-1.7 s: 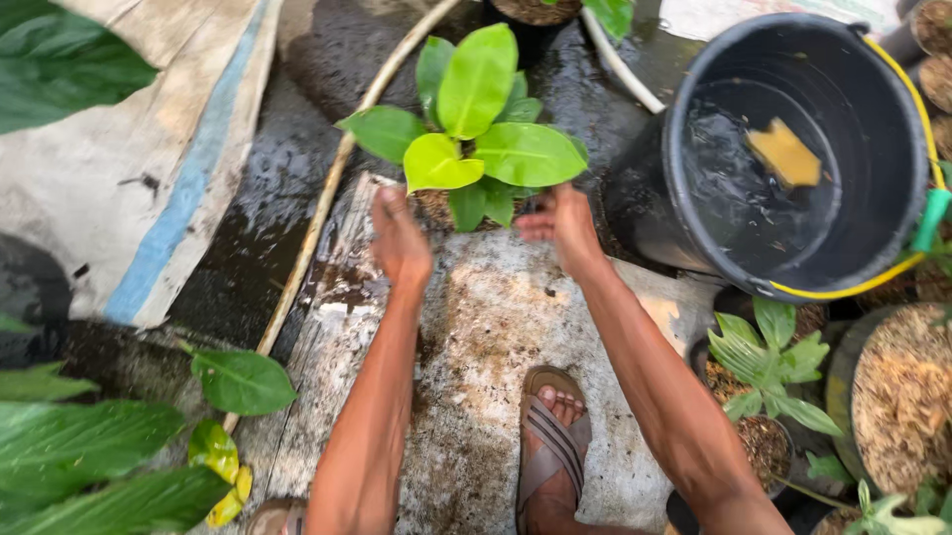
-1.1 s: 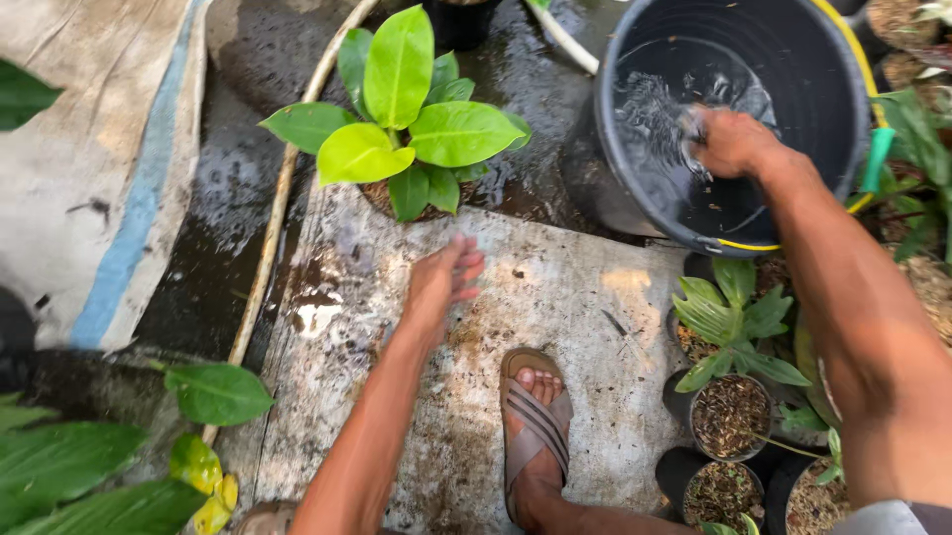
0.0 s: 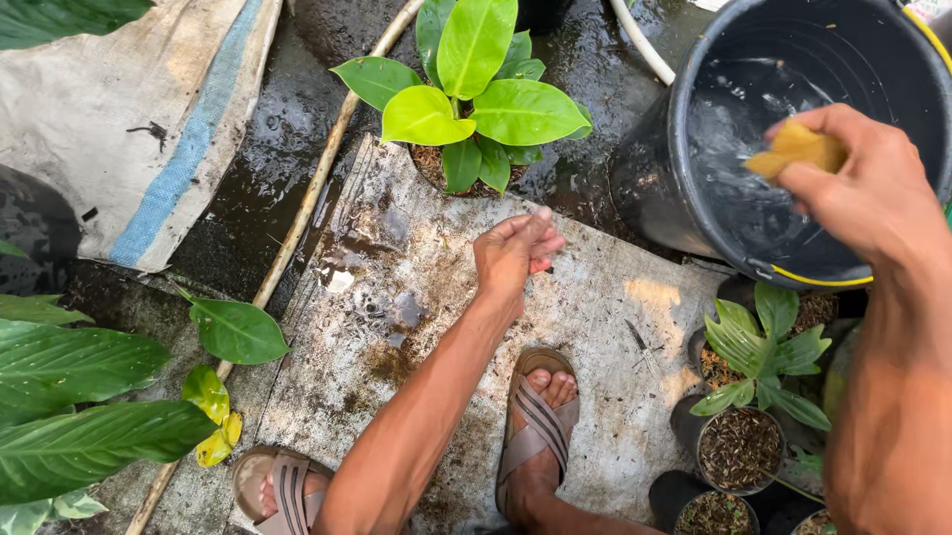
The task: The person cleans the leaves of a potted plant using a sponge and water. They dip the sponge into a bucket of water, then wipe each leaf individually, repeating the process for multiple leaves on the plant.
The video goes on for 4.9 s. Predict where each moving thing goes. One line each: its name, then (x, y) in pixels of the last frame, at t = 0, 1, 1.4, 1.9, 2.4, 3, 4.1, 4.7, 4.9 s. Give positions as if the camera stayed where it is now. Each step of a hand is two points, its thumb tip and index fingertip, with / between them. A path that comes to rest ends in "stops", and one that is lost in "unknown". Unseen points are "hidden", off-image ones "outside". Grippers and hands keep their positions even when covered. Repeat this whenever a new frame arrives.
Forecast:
yellow sponge: (797, 152) (493, 144) (425, 140) (413, 181) (470, 152) (561, 218) (453, 180) (505, 239) (517, 229)
left hand: (539, 215)/(546, 216) (448, 149)/(447, 143) (456, 170)/(465, 152) (407, 173)/(446, 150) (416, 170)/(444, 153) (477, 195)/(482, 194) (458, 114)/(449, 149) (482, 167)/(501, 139) (490, 156)/(493, 154)
right hand: (778, 184)/(771, 150) (496, 163)/(495, 126) (465, 153)/(444, 136) (456, 188)/(423, 171) (499, 157)/(483, 150) (571, 217)/(562, 199) (460, 141)/(436, 134) (522, 243)/(511, 218) (532, 230)/(519, 208)

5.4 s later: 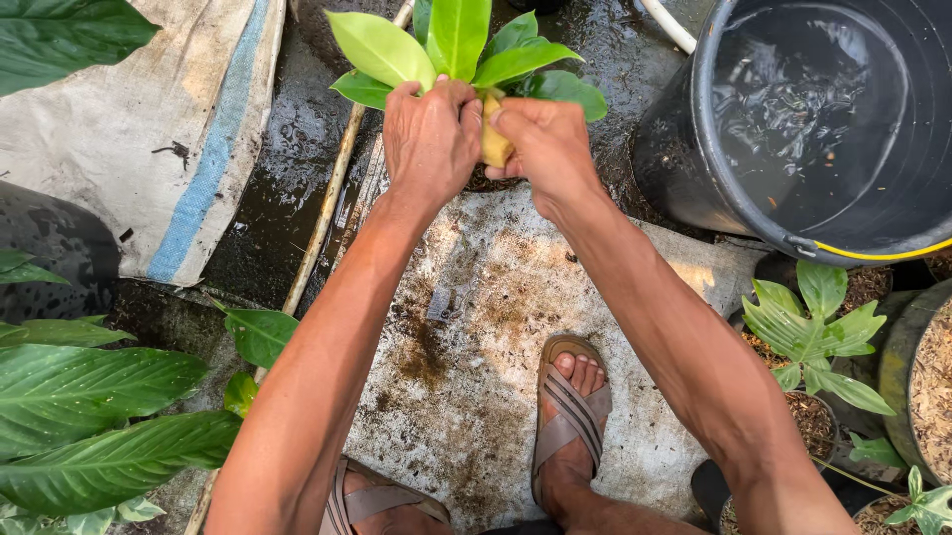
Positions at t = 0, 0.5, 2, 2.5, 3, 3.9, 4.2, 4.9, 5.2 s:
yellow sponge: (494, 137) (552, 134) (824, 111) (528, 126) (452, 91) (519, 127) (623, 112) (825, 84) (898, 74)
left hand: (475, 96)/(474, 103) (484, 122)/(486, 126) (480, 188)/(487, 177) (487, 136)/(482, 126) (494, 133)/(486, 120) (482, 108)/(494, 111) (467, 80)/(480, 78) (321, 77)/(337, 64) (365, 235)/(357, 222)
right hand: (501, 112)/(488, 114) (580, 121)/(566, 98) (801, 126)/(782, 105) (537, 142)/(526, 117) (479, 108)/(469, 96) (539, 137)/(496, 114) (463, 101)/(475, 83) unknown

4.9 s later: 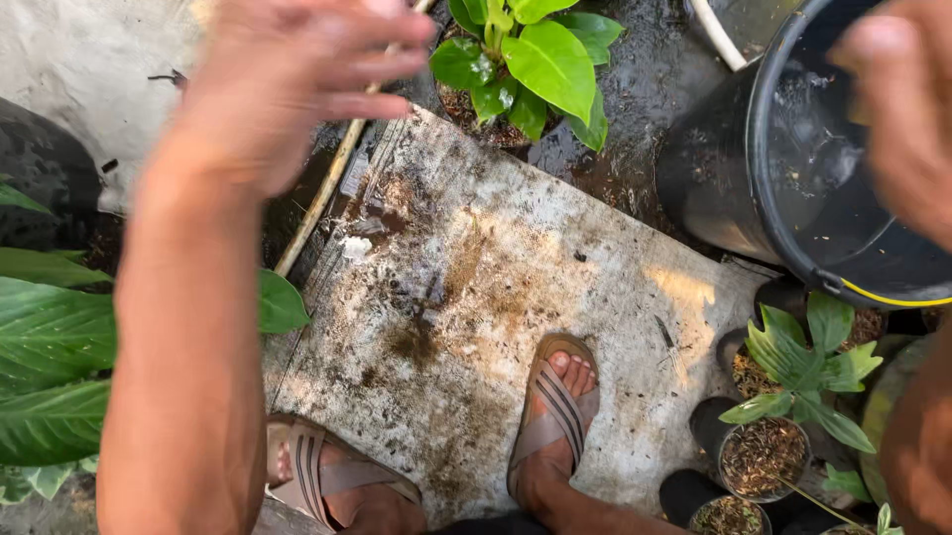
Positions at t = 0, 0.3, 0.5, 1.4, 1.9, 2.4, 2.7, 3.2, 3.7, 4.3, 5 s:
yellow sponge: (871, 132) (939, 132) (808, 169) (824, 197) (709, 203) (609, 209) (543, 101) (564, 152) (582, 199) (542, 172) (613, 176)
potted plant with broad lime-green leaves: (506, 65) (506, 65) (506, 65) (508, 54) (523, 57) stops
left hand: (362, 41)/(378, 28) (373, 215)/(364, 200) (488, 199)/(487, 204) (449, 120)/(431, 109) (431, 149)/(436, 143) (509, 127)/(515, 115) (509, 146)/(512, 110) (459, 120)/(516, 110) (502, 129)/(517, 124) (526, 136)/(516, 186) (464, 129)/(463, 123)

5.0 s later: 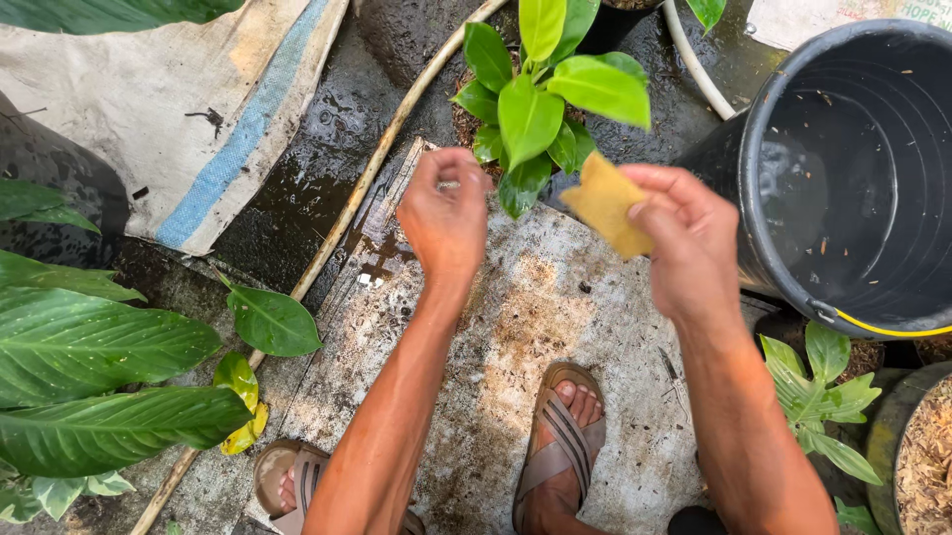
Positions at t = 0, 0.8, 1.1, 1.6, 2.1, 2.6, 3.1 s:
yellow sponge: (610, 204) (529, 81) (516, 96) (537, 216) (537, 146) (527, 212) (548, 109)
left hand: (474, 158)/(472, 154) (504, 160)/(505, 108) (507, 159)/(511, 106) (490, 116)/(517, 96) (502, 120)/(506, 118) (513, 155)/(504, 156) (509, 168)/(510, 133)
right hand: (631, 207)/(620, 172) (560, 100)/(536, 77) (543, 119)/(518, 93) (560, 214)/(544, 190) (548, 111)/(533, 77) (549, 198)/(547, 140) (532, 125)/(537, 94)

